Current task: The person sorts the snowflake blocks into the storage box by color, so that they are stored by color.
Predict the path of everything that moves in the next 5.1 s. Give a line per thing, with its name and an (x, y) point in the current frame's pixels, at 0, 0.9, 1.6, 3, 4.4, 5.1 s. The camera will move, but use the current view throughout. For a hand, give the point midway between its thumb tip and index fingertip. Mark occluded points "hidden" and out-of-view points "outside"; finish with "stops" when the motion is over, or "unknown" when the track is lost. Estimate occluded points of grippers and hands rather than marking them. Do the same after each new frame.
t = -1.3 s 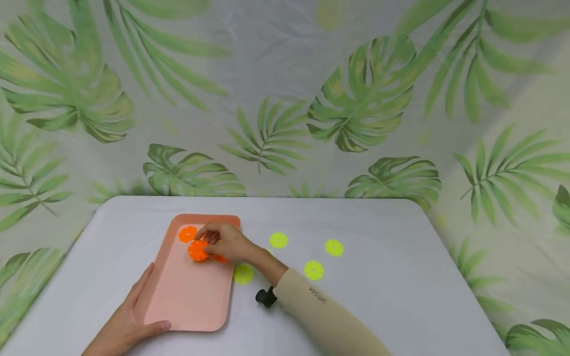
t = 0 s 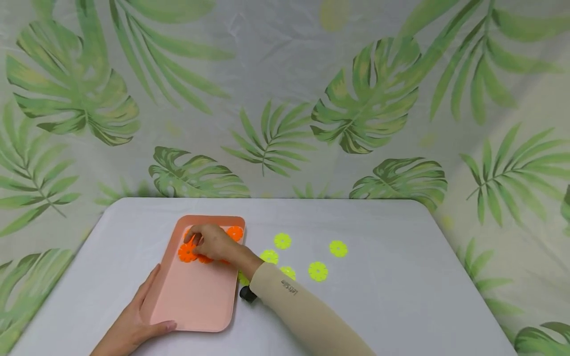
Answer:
right hand: (195, 248) (192, 246) (194, 238) (252, 222) (283, 228) (284, 237)

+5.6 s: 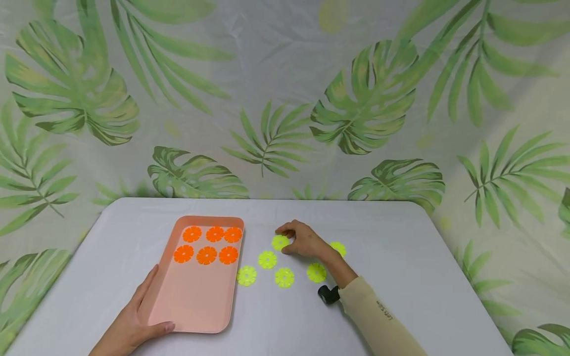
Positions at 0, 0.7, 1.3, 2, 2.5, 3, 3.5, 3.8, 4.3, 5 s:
yellow snowflake block: (281, 242) (280, 241) (273, 242) (258, 238) (244, 241) (231, 247) (216, 258) (211, 266) (211, 275) (217, 284)
right hand: (283, 242) (282, 242) (274, 239) (261, 236) (248, 238) (234, 243) (220, 254) (214, 262) (215, 271) (221, 280)

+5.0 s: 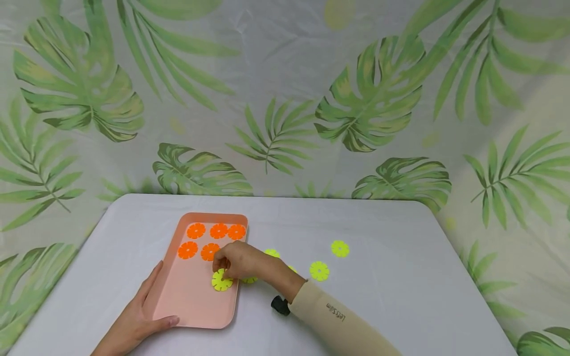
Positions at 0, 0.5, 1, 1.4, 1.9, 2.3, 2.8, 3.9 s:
right hand: (225, 276) (227, 274) (231, 256) (247, 246) (260, 249) (268, 252) (273, 256) (270, 250)

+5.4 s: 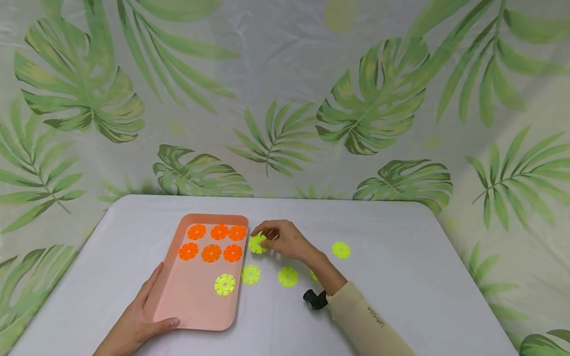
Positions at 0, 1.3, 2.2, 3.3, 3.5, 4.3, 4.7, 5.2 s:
yellow snowflake block: (258, 243) (230, 252) (208, 266) (199, 273) stops
right hand: (261, 241) (236, 248) (216, 262) (206, 270) (206, 270) (208, 262) (214, 258) (229, 253)

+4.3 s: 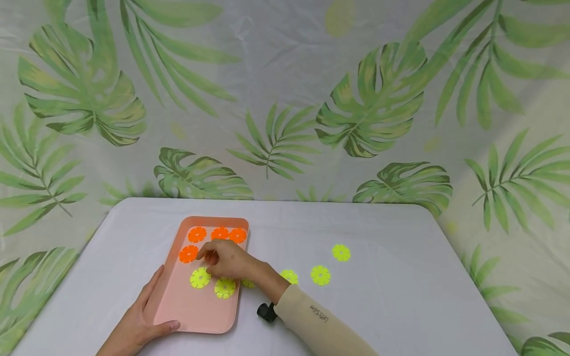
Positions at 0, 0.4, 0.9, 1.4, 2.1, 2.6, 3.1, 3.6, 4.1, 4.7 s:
yellow snowflake block: (248, 282) (248, 282) (248, 282) (248, 282) (248, 282) (248, 282) (258, 274) (254, 268) (252, 258) (232, 256)
right hand: (209, 265) (214, 260) (229, 255) (245, 252) (255, 265) (254, 278) (261, 273) (257, 265) (255, 255) (236, 253)

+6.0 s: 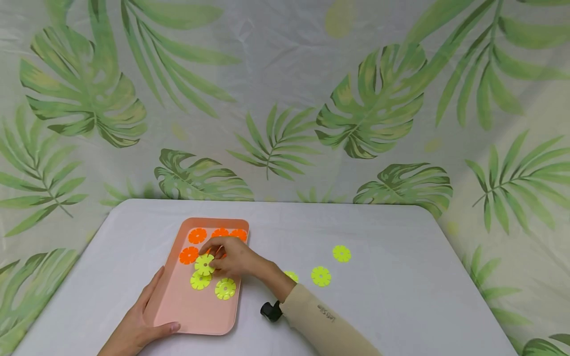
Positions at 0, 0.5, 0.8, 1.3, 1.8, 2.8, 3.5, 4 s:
yellow snowflake block: (205, 264) (197, 269) (189, 272) (179, 277) (178, 278) stops
right hand: (211, 261) (202, 265) (196, 267) (188, 272) (188, 273) (194, 266) (226, 244) (252, 236)

